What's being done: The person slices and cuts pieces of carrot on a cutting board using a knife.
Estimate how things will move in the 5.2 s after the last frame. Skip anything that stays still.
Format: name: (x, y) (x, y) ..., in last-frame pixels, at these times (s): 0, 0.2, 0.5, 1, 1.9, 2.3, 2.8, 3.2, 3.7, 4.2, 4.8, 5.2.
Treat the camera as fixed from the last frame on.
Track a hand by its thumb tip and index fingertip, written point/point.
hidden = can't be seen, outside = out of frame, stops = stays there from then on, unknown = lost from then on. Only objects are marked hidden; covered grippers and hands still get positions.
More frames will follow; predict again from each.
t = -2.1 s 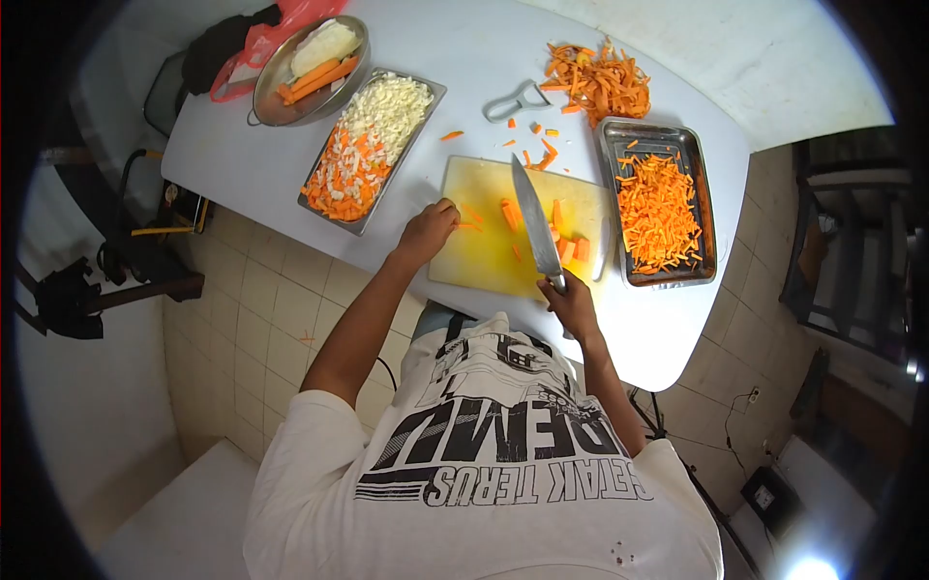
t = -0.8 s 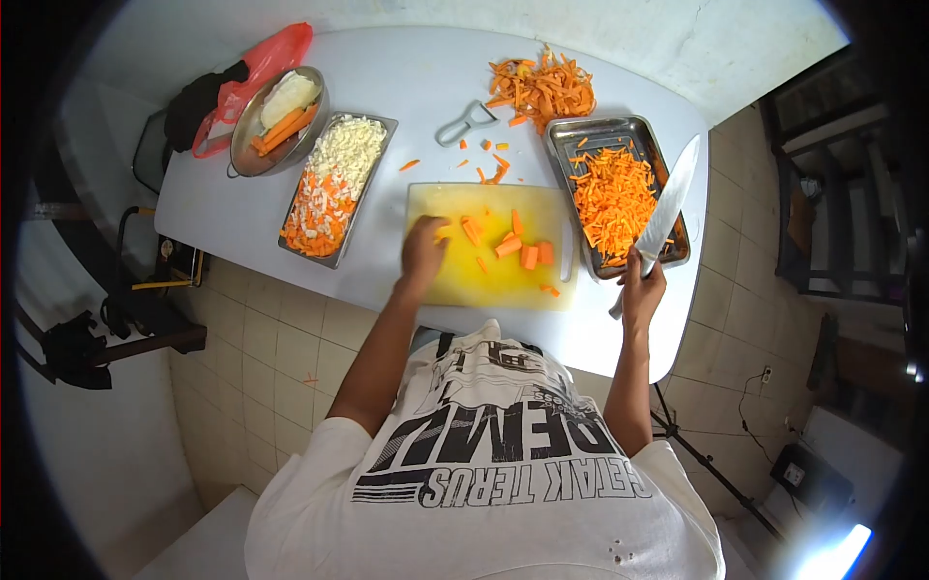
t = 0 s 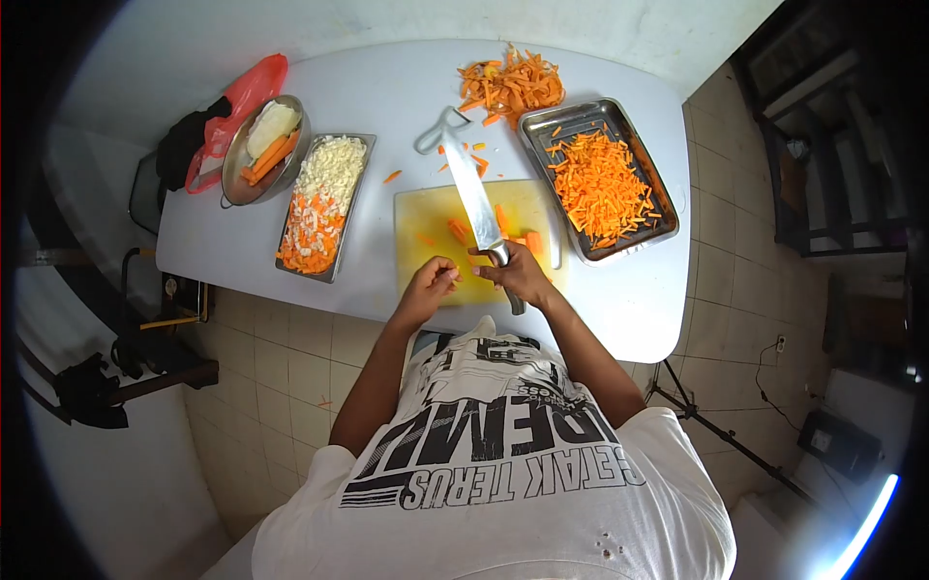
large steel kitchen knife: (479, 212) (468, 219) (492, 216) (486, 224) (657, 208) (675, 255) (545, 221) (469, 252) (456, 279) (446, 273) (491, 255) (515, 244)
thin carrot sliver: (427, 239) (427, 239) (427, 239) (427, 239) (427, 239) (424, 239) (421, 238) (429, 252) (421, 259) (424, 257) (427, 252) (471, 228)
left hand: (453, 272)/(455, 273) (463, 281)/(468, 285) (468, 287)/(471, 292) (479, 288)/(486, 295) (515, 255)/(514, 258) (459, 224)/(470, 214) (420, 240)/(417, 234) (429, 257)/(430, 253) (418, 262)/(414, 260) (390, 236)/(378, 221) (427, 257)/(423, 252) (433, 256)/(426, 254)
right hand: (473, 271)/(475, 256) (472, 282)/(475, 272) (498, 281)/(499, 270) (499, 289)/(495, 274) (614, 223)/(621, 235) (631, 262)/(633, 278) (518, 264)/(524, 271) (490, 296)/(500, 290) (485, 312)/(493, 305) (471, 305)/(475, 300) (500, 299)/(508, 302) (527, 291)/(536, 289)

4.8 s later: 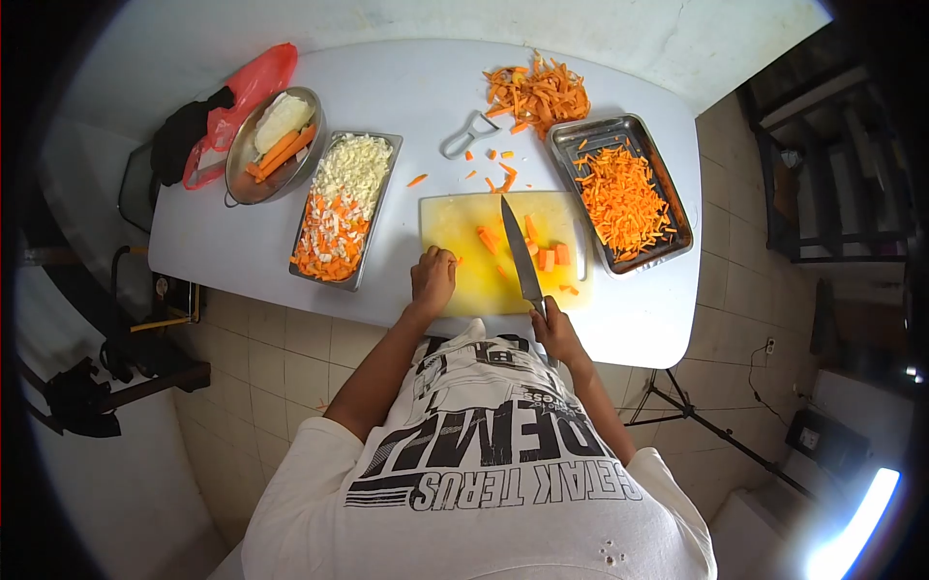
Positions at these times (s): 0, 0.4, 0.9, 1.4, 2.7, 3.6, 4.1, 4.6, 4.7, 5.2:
large steel kitchen knife: (524, 267) (548, 256) (622, 278) (615, 291) (570, 292) (499, 295) (500, 286) (514, 302) (515, 304) (488, 268)
thin carrot sliver: (457, 261) (508, 240) (583, 210) hidden hidden hidden hidden hidden hidden hidden
thick carrot slice: (485, 241) (485, 241) (485, 241) (485, 241) (482, 249) (471, 265) (478, 269) stops
left hand: (456, 266)/(452, 261) (461, 265)/(454, 262) (578, 218)/(573, 208) (496, 274)/(502, 263) (477, 256)/(480, 243) (475, 271)/(464, 258) (470, 295)/(480, 271) stops
right hand: (533, 310)/(539, 314) (560, 303)/(567, 301) (616, 317)/(619, 320) (607, 328)/(609, 330) (563, 341)/(571, 346) (520, 330)/(527, 325) (528, 325)/(530, 322) (538, 336)/(545, 334) (542, 339)/(549, 337) (517, 305)/(523, 298)

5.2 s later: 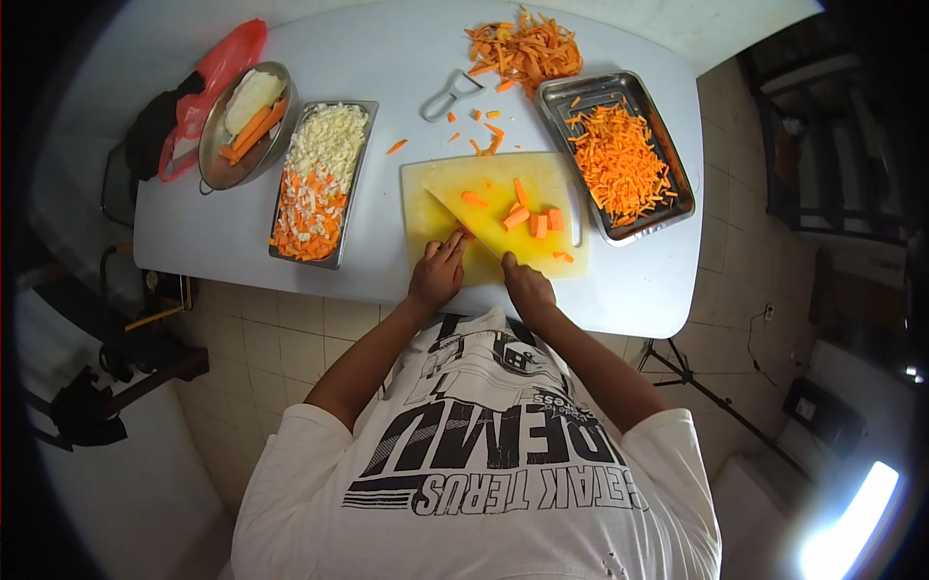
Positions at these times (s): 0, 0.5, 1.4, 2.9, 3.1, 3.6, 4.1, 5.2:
large steel kitchen knife: (476, 236) (498, 250) (492, 258) (488, 260) (485, 262) stops
left hand: (458, 264)/(465, 237) (457, 265)/(464, 238) (456, 267)/(462, 238) (444, 229)/(439, 213) (443, 229)/(440, 215) (450, 213)/(447, 228) (451, 213)/(447, 228) (417, 213)/(415, 215)
right hand: (508, 275)/(514, 268) (523, 289)/(532, 286) (518, 293)/(526, 291) (515, 300)/(524, 297) (509, 303)/(517, 299) (506, 302)/(511, 303) (503, 302)/(509, 303) (514, 300)/(520, 289)

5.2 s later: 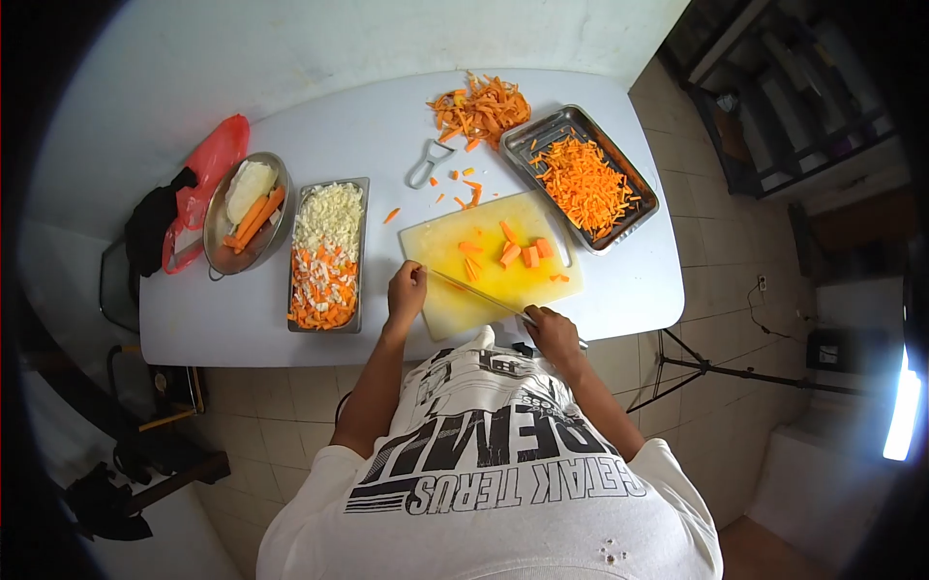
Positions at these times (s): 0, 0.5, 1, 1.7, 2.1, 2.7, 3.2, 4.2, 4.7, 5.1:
large steel kitchen knife: (491, 300) (541, 297) (532, 293) (511, 306) (508, 307) (510, 304) (533, 299) (562, 297) (558, 295) (566, 299)
left hand: (423, 267)/(422, 270) (461, 279)/(474, 264) (462, 273)/(463, 260) (472, 283)/(464, 275) (461, 276)/(469, 275) (466, 269)/(472, 268) (473, 288)/(474, 277) (513, 203)/(510, 199) (489, 284)/(491, 274) (516, 250)/(520, 244)
right hand: (527, 324)/(529, 312) (558, 329)/(563, 320) (552, 329)/(557, 321) (535, 337)/(539, 328) (536, 334)/(539, 328) (534, 329)/(539, 322) (551, 339)/(558, 334) (569, 341)/(577, 340) (568, 334)/(575, 333) (571, 340)/(579, 342)

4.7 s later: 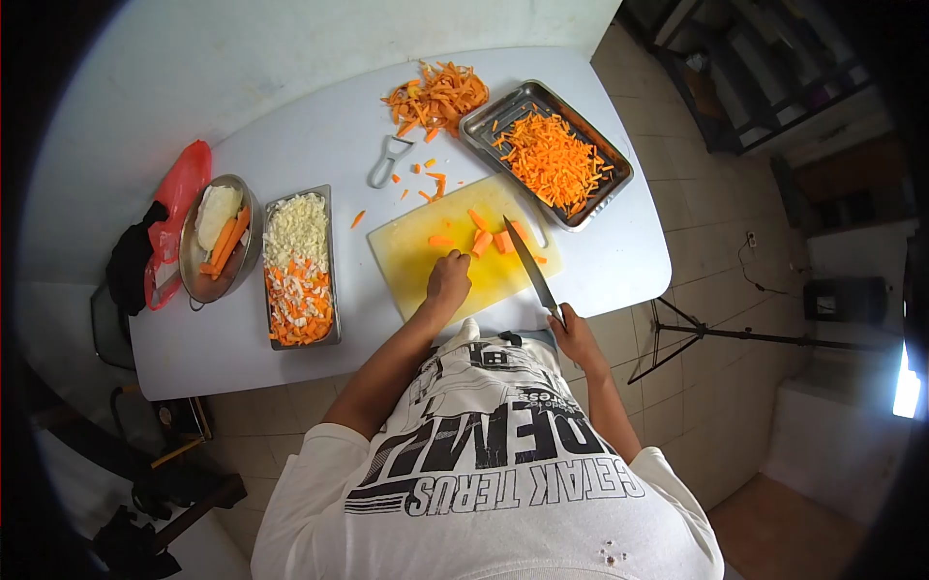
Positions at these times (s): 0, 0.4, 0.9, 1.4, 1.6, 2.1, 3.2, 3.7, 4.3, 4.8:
large steel kitchen knife: (536, 278) (545, 281) (564, 295) (538, 280) (520, 286) (464, 286) stops
flat carrot slice: (440, 241) (440, 241) (440, 241) (437, 243) (415, 265) (431, 279) (434, 275) stops
left hand: (464, 276)/(465, 266) (485, 238)/(489, 231) (437, 228)/(441, 210) (428, 248)/(429, 244) (421, 271)/(415, 271) (431, 289)/(434, 294) (446, 302)/(441, 286) (419, 275)/(419, 263) (413, 268)/(423, 264) (415, 266)/(424, 263)
right hand: (551, 318)/(559, 316) (555, 323)/(564, 324) (572, 336)/(579, 339) (553, 322)/(562, 323) (538, 325)/(547, 323) (489, 316)/(500, 308) (489, 318)/(501, 309) (490, 319)/(499, 311) stops

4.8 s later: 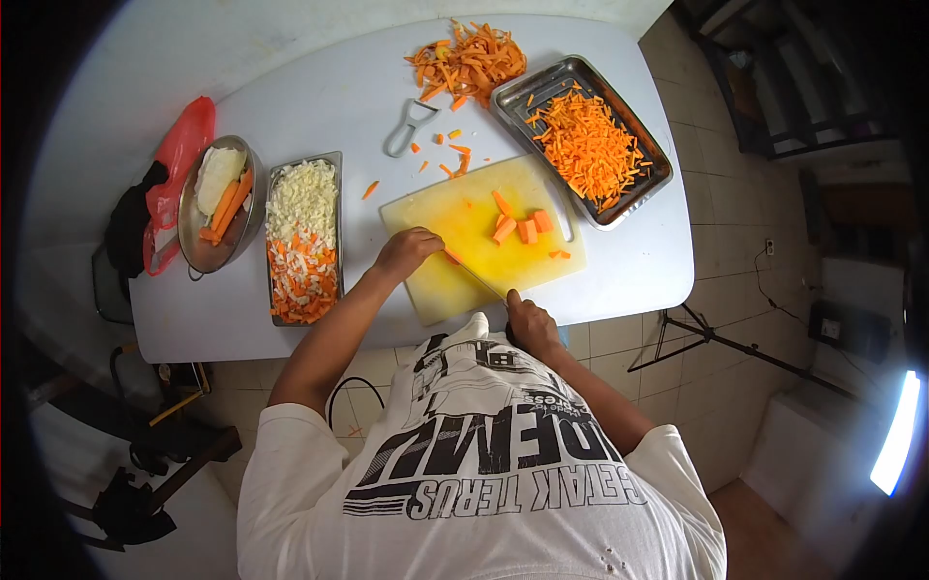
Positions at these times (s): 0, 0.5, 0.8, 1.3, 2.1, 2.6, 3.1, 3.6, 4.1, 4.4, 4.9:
large steel kitchen knife: (480, 280) (484, 276) (480, 282) (480, 281) (485, 275) (480, 229) (468, 229) (468, 230) (468, 229) (462, 222) (462, 224)
left hand: (430, 249)/(439, 246) (436, 243)/(436, 244) (431, 251)/(433, 253) (432, 250)/(435, 250) (438, 247)/(438, 244) (436, 288)/(437, 280) (438, 284)/(439, 273) (448, 267)/(445, 266) (447, 265)/(445, 267) (445, 261)/(437, 263) (444, 258)/(436, 260)
right hand: (512, 309)/(515, 305) (513, 316)/(518, 299) (513, 322)/(516, 305) (513, 310)/(515, 301) (514, 303)/(517, 291) (500, 198)/(489, 190) (480, 204)/(473, 195) (478, 202)/(467, 187) (476, 200)/(466, 190) (468, 191)/(464, 184) (471, 189)/(467, 183)

